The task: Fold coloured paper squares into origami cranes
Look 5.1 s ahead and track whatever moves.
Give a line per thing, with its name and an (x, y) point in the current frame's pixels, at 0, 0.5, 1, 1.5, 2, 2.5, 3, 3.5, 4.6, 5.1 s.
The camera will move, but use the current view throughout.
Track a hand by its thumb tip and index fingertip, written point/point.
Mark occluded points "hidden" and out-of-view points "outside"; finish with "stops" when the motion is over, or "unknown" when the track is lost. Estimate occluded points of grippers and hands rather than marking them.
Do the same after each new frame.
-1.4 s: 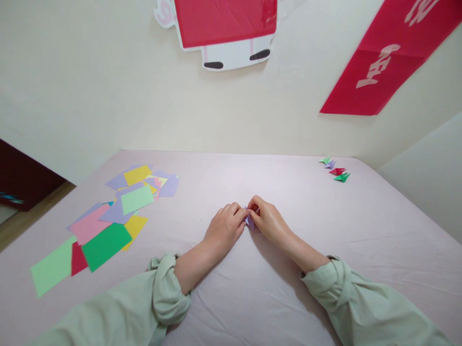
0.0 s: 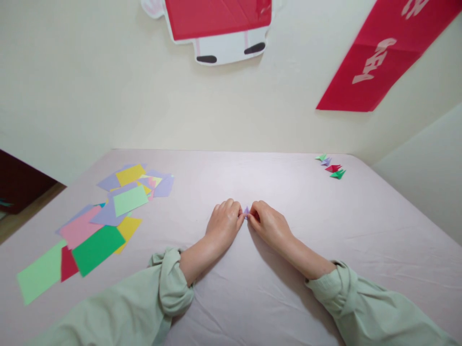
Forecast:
left hand: (243, 214)/(240, 216) (244, 214)/(244, 213) (242, 219)/(246, 218) (239, 230)/(247, 220) (237, 228)/(243, 220) (245, 216)/(245, 211) (242, 212)/(243, 211) stops
right hand: (250, 214)/(253, 218) (252, 215)/(251, 214) (251, 217)/(248, 219) (254, 228)/(247, 220) (257, 229)/(250, 224) (254, 215)/(247, 209) (250, 211)/(247, 212) (249, 213)/(247, 212) stops

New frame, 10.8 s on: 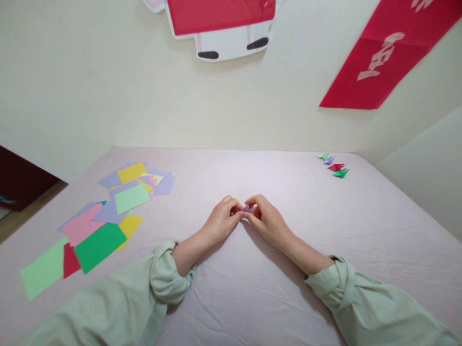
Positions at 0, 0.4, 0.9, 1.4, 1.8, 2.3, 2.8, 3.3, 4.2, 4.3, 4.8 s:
right hand: (246, 213)/(246, 208) (248, 211)/(248, 210) (249, 211)/(246, 213) (248, 212)/(244, 213) (250, 210)/(248, 212) (248, 210)/(247, 212) (253, 209)/(251, 211) (249, 209)/(247, 212) (254, 206)/(253, 210) (255, 205)/(253, 209) (250, 210)/(248, 212)

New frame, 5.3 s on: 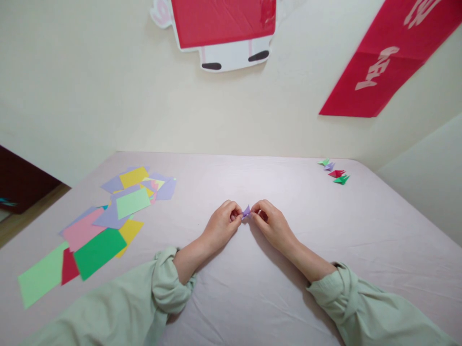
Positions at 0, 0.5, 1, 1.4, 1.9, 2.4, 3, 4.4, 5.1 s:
left hand: (241, 217)/(242, 218) (244, 219)/(246, 219) (245, 218)/(244, 217) (245, 219)/(243, 218) (246, 218)/(243, 210) (243, 216)/(240, 208) (245, 214)/(246, 214) stops

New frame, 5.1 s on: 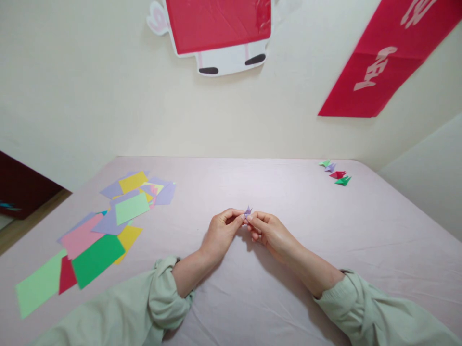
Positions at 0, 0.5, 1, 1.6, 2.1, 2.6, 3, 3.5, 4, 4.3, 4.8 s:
left hand: (246, 216)/(249, 220) (246, 217)/(250, 219) (246, 217)/(247, 221) (245, 216)/(247, 219) (244, 214)/(240, 215) (244, 213)/(243, 216) stops

